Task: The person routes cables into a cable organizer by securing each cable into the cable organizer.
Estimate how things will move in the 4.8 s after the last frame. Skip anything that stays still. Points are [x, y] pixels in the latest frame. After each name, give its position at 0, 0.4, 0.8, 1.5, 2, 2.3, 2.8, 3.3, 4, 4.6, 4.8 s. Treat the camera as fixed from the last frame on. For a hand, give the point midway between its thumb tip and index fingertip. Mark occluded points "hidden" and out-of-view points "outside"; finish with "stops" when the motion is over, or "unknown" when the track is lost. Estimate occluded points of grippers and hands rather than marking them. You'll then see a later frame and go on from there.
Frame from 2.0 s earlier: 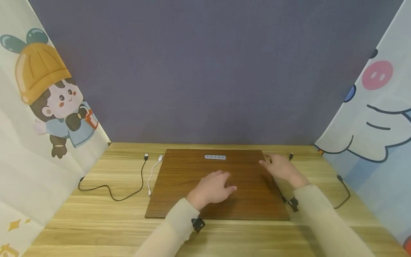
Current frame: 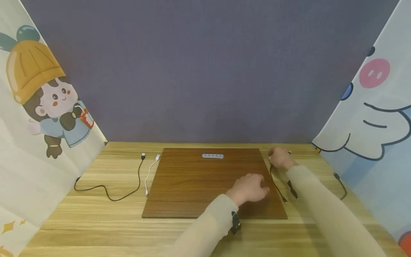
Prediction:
short black USB cable: [274, 182] [274, 183] [273, 182] [265, 182] [255, 175] [252, 172] [247, 174] [237, 173] [225, 171] [218, 169] [217, 169]
left hand: [271, 188] [273, 181] [272, 175] [271, 174] [261, 176] [254, 177] [241, 182] [230, 185] [221, 186] [216, 187] [215, 188]
right hand: [273, 157] [273, 157] [269, 158] [269, 155] [269, 155] [271, 155] [266, 156] [252, 154] [236, 148] [226, 144] [223, 145]

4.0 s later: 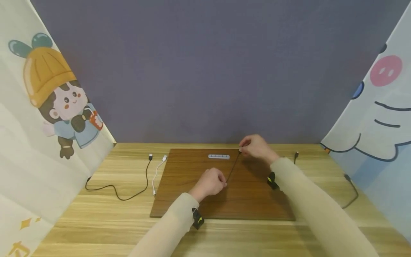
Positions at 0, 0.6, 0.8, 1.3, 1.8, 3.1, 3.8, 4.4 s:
short black USB cable: [231, 171] [224, 170] [223, 170] [221, 169] stops
left hand: [227, 187] [222, 188] [221, 188] [220, 187] [216, 188] [221, 187] stops
right hand: [242, 149] [232, 145] [229, 145] [225, 147] [221, 148] [220, 148] [220, 148] [232, 147]

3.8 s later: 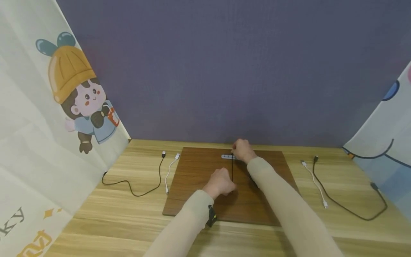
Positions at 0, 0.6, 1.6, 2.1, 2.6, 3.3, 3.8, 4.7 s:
short white USB cable: [315, 183] [315, 183] [315, 183] [315, 183] [315, 183] [315, 183] [315, 184] [303, 180]
right hand: [234, 149] [246, 148] [276, 149] [289, 147] [301, 153] [306, 163] [303, 163] [280, 159]

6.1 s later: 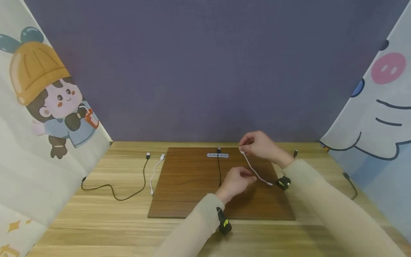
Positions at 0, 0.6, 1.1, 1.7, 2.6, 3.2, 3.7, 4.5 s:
short white USB cable: [253, 170] [247, 167] [244, 167] [238, 164] [230, 165] [225, 166] [224, 163] [222, 167]
left hand: [257, 178] [255, 181] [249, 183] [241, 187] [233, 189] [230, 187] [229, 182] [225, 185]
right hand: [242, 148] [242, 140] [246, 139] [240, 139] [230, 141] [226, 141] [225, 142] [223, 146]

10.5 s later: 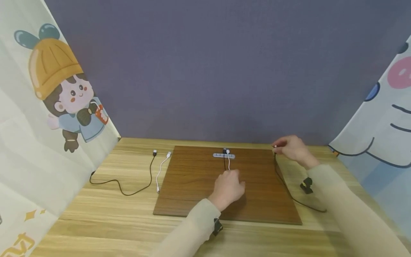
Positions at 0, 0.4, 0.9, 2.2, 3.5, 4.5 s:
long black USB cable: [294, 199] [285, 199] [277, 199] [259, 200] [250, 197] [249, 197]
left hand: [243, 185] [254, 177] [261, 173] [248, 189] [243, 188] [241, 183]
right hand: [275, 148] [265, 147] [257, 146] [245, 142] [235, 145] [233, 148]

